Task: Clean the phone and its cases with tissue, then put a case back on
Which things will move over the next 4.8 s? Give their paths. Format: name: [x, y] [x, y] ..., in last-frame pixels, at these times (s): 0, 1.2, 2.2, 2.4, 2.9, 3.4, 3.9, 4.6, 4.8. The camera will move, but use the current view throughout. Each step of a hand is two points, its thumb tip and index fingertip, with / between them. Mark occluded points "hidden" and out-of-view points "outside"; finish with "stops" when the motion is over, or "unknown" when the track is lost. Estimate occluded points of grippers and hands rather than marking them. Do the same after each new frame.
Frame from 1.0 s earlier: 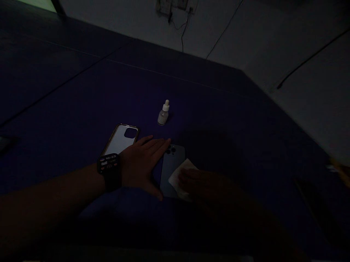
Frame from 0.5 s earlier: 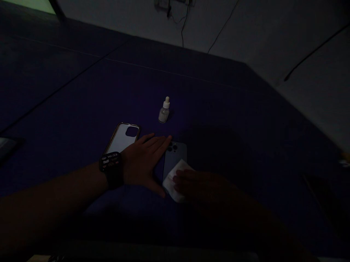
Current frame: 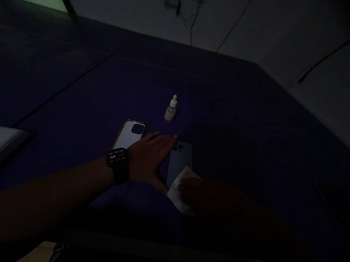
white folded tissue: [182, 189] [181, 166] [175, 163] [179, 170] [171, 169] [181, 159] [172, 179] [175, 176] [185, 158]
right hand: [201, 202]/[179, 190] [191, 187]/[174, 179] [187, 179]/[170, 171] [189, 181]/[172, 173] [186, 180]/[170, 172] [183, 204]/[175, 165] [184, 221]/[172, 176] [188, 223]/[176, 173] [187, 205]/[180, 163]

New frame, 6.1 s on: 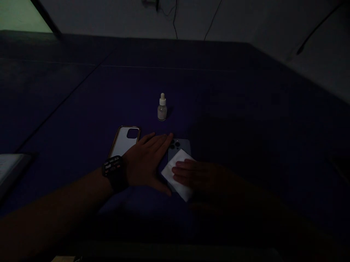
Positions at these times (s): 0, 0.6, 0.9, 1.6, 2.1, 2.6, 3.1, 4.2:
white folded tissue: [178, 173] [180, 157] [183, 149] [175, 149] [183, 149] [177, 146] [184, 148] [180, 162]
right hand: [188, 197]/[174, 171] [184, 188]/[172, 164] [178, 183]/[173, 152] [170, 185]/[167, 149] [179, 182]/[173, 149] [174, 185]/[170, 147] [181, 174]/[175, 147] [189, 186]/[177, 162]

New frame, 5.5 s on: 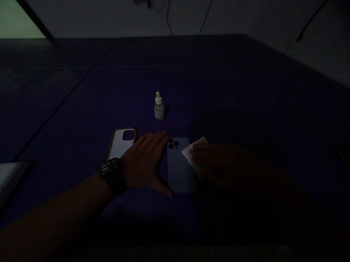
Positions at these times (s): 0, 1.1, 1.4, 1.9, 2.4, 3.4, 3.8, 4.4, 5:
white folded tissue: [195, 154] [189, 163] [191, 154] [175, 180] [171, 192] [170, 154] [173, 155] [191, 150] [195, 152]
left hand: [175, 198]/[170, 138] [175, 198]/[170, 139] [175, 197]/[170, 139] [173, 199]/[171, 138] [173, 192]/[170, 138] [150, 155]/[164, 120] [148, 151]/[163, 120] [171, 189]/[172, 125] [168, 183]/[175, 138]
right hand: [198, 176]/[185, 162] [194, 187]/[182, 167] [194, 181]/[183, 165] [196, 226]/[174, 183] [190, 230]/[168, 187] [177, 183]/[170, 146] [181, 178]/[171, 150] [195, 150]/[189, 136] [200, 139]/[193, 131]

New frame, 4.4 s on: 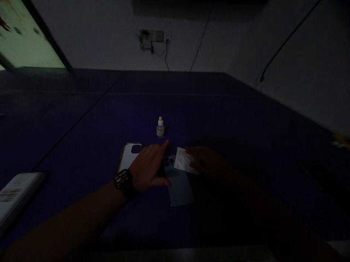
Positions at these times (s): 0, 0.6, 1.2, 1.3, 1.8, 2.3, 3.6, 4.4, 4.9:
white folded tissue: [186, 161] [190, 164] [172, 136] [173, 136] [180, 144] stops
blue smartphone: [178, 180] [178, 180] [178, 180] [178, 180] [176, 180] [173, 175] [163, 162] [164, 175] [161, 177]
patterned phone case with white lining: [130, 158] [130, 158] [130, 158] [130, 158] [130, 163] hidden [153, 158] [152, 164] [160, 167]
left hand: [171, 191]/[171, 141] [169, 186]/[174, 151] [178, 193]/[175, 165] [176, 194]/[175, 165] [144, 136]/[140, 144] unknown
right hand: [190, 163]/[185, 151] [194, 154]/[188, 147] [179, 141]/[175, 141] [181, 143]/[176, 143] [166, 167]/[178, 157] [164, 179]/[176, 163] [158, 166]/[165, 149] [165, 160]/[165, 153] unknown

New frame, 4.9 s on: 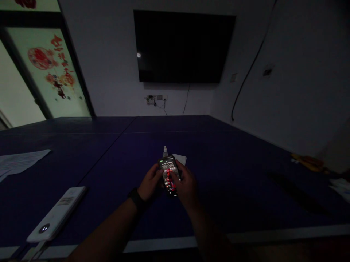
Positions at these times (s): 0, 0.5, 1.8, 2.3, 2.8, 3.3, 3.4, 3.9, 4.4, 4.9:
blue smartphone: [171, 175] [170, 176] [169, 167] [165, 175] [166, 177] [168, 177] [168, 177] [171, 173] [170, 177] [173, 175]
patterned phone case with white lining: [169, 176] [169, 176] [168, 167] [165, 175] [166, 177] [167, 177] [167, 177] [170, 173] [169, 177] [173, 176]
left hand: [165, 170]/[166, 165] [164, 172]/[166, 166] [156, 169]/[154, 164] [168, 185]/[166, 170] [167, 179]/[170, 172] [168, 179]/[171, 174] [168, 178]/[171, 175] [165, 174]/[167, 172] [169, 180]/[172, 178] [163, 174]/[165, 175]

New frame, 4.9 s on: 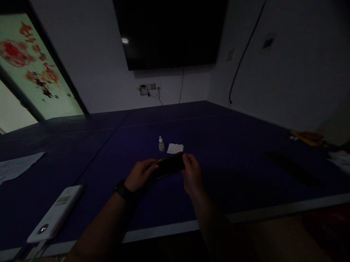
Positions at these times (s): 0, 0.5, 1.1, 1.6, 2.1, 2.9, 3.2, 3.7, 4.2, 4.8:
blue smartphone: [168, 165] [171, 172] [169, 175] [170, 178] stops
patterned phone case with white lining: [168, 167] [171, 173] [169, 175] [170, 178] stops
left hand: [159, 165]/[161, 166] [162, 170]/[165, 165] [159, 165]/[165, 159] [160, 168]/[162, 157] [143, 160]/[140, 154] [147, 161]/[145, 152] [148, 160]/[146, 151] [148, 160]/[147, 152] [149, 158]/[146, 151] [148, 154]/[143, 146]
right hand: [184, 154]/[180, 156] [176, 184]/[173, 174] [163, 185]/[171, 172] [161, 185]/[172, 170] [188, 151]/[189, 145] [186, 153]/[187, 147] [185, 151]/[187, 145] [186, 150]/[188, 144] [187, 149]/[191, 142] [185, 148]/[189, 139]

